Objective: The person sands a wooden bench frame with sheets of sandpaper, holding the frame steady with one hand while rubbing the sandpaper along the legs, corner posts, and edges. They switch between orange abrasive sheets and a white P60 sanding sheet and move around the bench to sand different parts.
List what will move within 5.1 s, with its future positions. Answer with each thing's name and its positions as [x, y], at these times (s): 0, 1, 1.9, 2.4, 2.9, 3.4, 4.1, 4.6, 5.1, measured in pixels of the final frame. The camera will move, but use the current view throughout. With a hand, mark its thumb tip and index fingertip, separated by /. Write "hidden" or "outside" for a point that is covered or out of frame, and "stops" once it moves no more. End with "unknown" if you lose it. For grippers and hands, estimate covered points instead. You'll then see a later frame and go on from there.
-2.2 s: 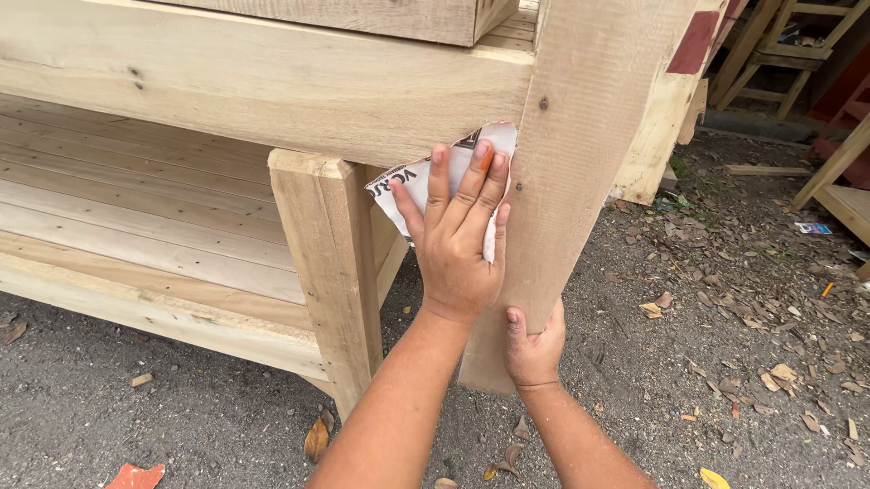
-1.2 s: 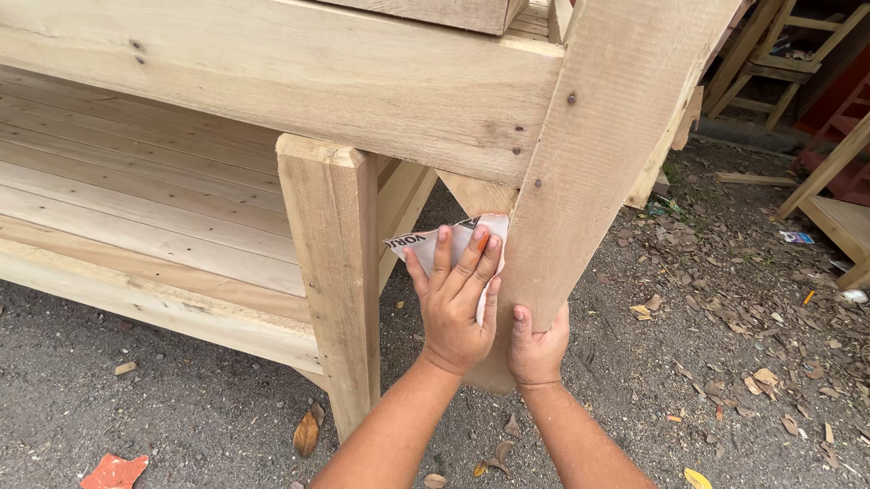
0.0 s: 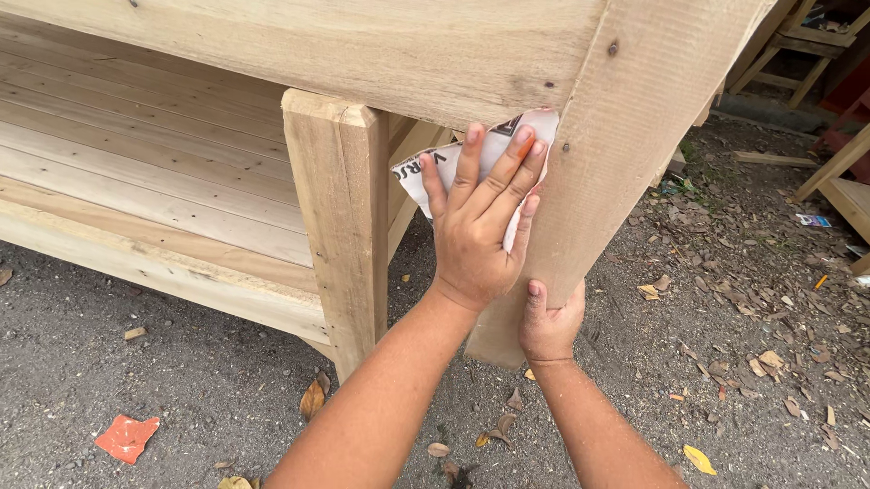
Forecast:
orange sandpaper sheet with white P60 backing: [476, 170] [489, 265] [459, 233] [527, 165] [489, 268] [510, 225] [457, 193] [529, 178] [519, 205]
left hand: [520, 213]/[531, 169] [489, 267]/[502, 243] [483, 227]/[453, 188] [531, 175]/[519, 172] [524, 209]/[523, 198] [512, 232]/[498, 234] [499, 147]/[497, 134] [523, 192]/[524, 177] [515, 211]/[520, 190]

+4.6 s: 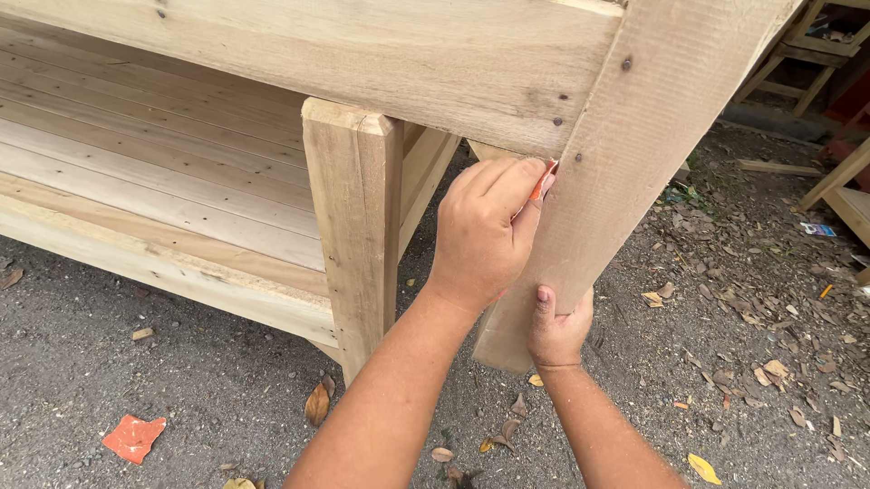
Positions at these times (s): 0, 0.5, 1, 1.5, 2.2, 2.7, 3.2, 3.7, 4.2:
orange sandpaper sheet with white P60 backing: [540, 186] [529, 212] [516, 241] [521, 240] [507, 267] [522, 230] [536, 194] [438, 244] [454, 126]
left hand: [534, 200]/[535, 185] [525, 218]/[530, 197] [535, 209]/[537, 194] [537, 197]/[537, 179] [535, 208]/[537, 193] [539, 191]/[544, 164] [545, 173]/[549, 144] [455, 180]/[428, 190] [484, 155]/[460, 117]

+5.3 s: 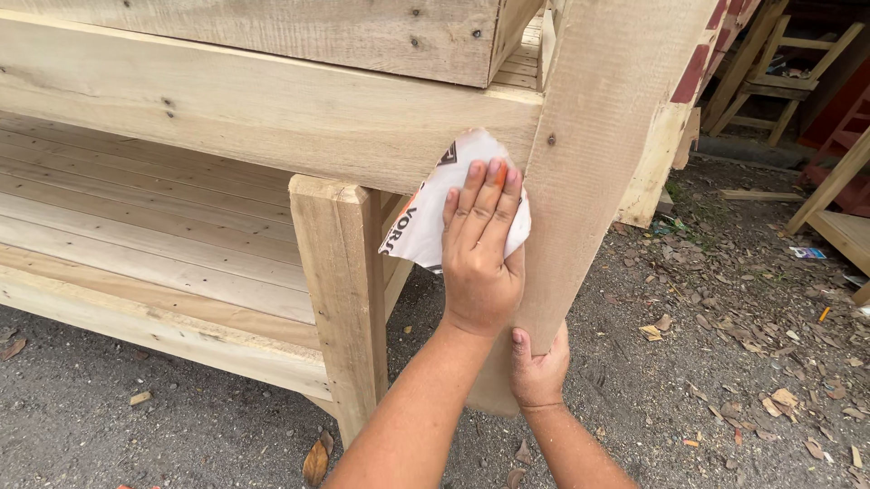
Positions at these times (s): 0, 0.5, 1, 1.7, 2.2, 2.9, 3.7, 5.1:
orange sandpaper sheet with white P60 backing: [455, 204] [459, 182] [460, 183] [463, 256] [425, 210] [474, 376] [503, 257] [488, 301]
left hand: [508, 222]/[514, 173] [511, 211]/[519, 163] [513, 217]/[520, 170] [503, 285]/[502, 245] [438, 207]/[473, 208] [477, 390]/[483, 372] [501, 269]/[531, 286] [502, 345]/[497, 311]
right hand: [516, 330]/[541, 301] [516, 331]/[541, 302] [519, 332]/[543, 304] [522, 332]/[547, 303] [524, 324]/[544, 298] [542, 326]/[564, 295] [545, 326]/[568, 293] [530, 331]/[554, 295]

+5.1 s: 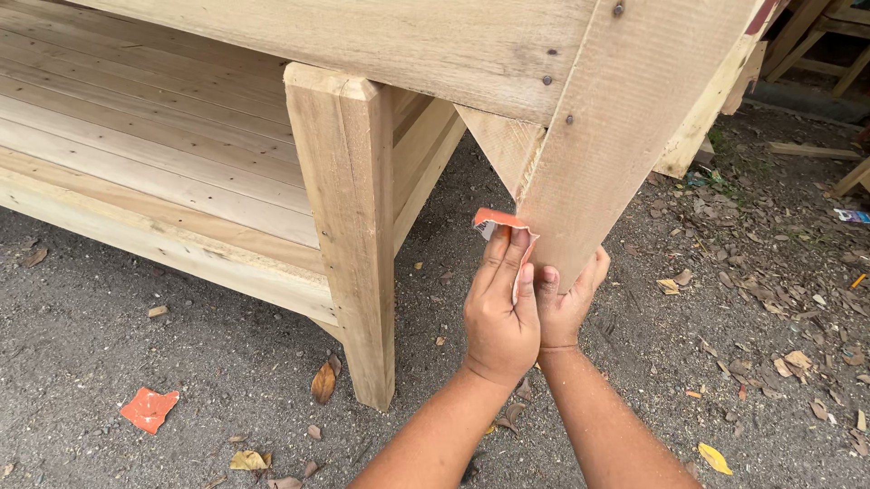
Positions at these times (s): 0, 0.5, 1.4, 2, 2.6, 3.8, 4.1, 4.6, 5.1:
orange sandpaper sheet with white P60 backing: [506, 234] [500, 259] [475, 241] [472, 195] outside outside outside outside outside
left hand: [517, 281]/[514, 245] [507, 287]/[510, 257] [468, 257]/[496, 253] [482, 190]/[497, 197] outside outside/[648, 25] outside unknown
right hand: [548, 269]/[577, 235] [546, 270]/[575, 235] [525, 269]/[562, 238] [510, 322]/[531, 283] outside outside outside unknown

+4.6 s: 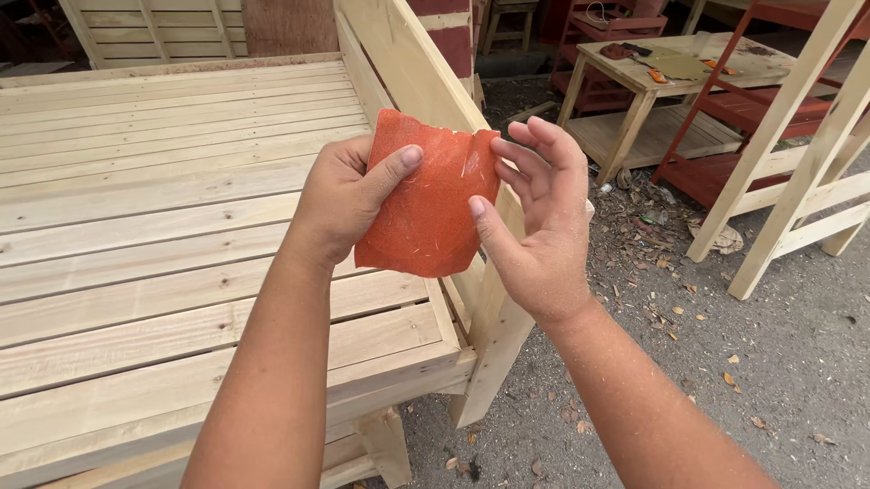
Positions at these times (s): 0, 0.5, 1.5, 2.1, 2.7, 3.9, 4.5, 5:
orange sandpaper sheet with white P60 backing: [426, 194] [480, 285] [556, 330] [569, 274] [548, 284] [570, 280] [539, 313] [549, 301]
left hand: [412, 157]/[420, 173] [448, 228]/[455, 243] [436, 292]/[439, 269] stops
right hand: [479, 208]/[534, 128] [492, 280]/[497, 270] [549, 307]/[624, 304] [566, 268]/[663, 284] [535, 250]/[654, 274] [551, 253]/[668, 274] [520, 285]/[628, 308] [526, 276]/[636, 292]

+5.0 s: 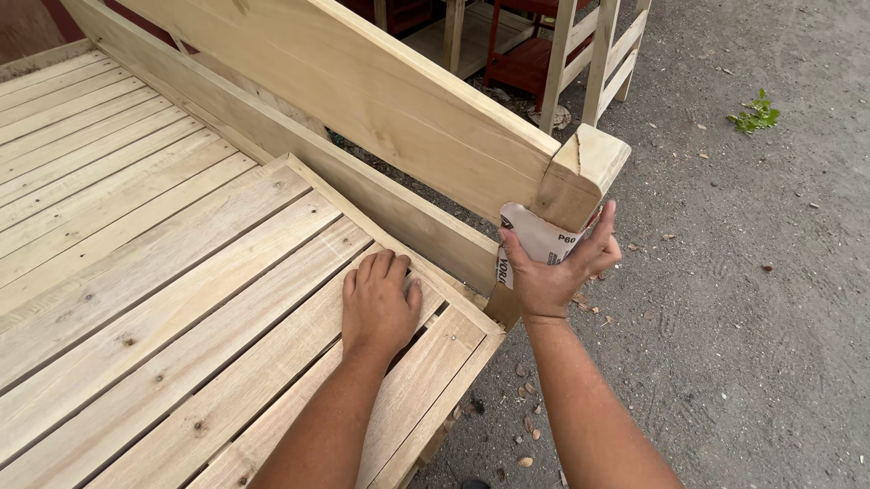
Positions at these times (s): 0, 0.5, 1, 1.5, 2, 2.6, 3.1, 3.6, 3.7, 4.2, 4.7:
orange sandpaper sheet with white P60 backing: [540, 240] [542, 243] [582, 189] [564, 207] [535, 251] [530, 251] [592, 164] [590, 160] [589, 160] [528, 138] [468, 69]
left hand: [415, 282]/[403, 259] [416, 284]/[405, 260] [416, 281]/[404, 257] [417, 284]/[405, 258] [418, 284]/[407, 262] [416, 284]/[406, 261] [474, 234]/[460, 188] [663, 203]/[629, 152] [618, 172]/[543, 161] [540, 107]/[464, 129] [466, 58]/[424, 48]
right hand: [500, 226]/[618, 200] [508, 230]/[621, 211] [534, 188]/[667, 167] [524, 204]/[658, 184] [510, 235]/[621, 222] [499, 241]/[610, 212] [616, 129]/[659, 122] [606, 146]/[596, 144] [598, 158]/[586, 155] [540, 124]/[523, 118] [480, 71]/[486, 73]

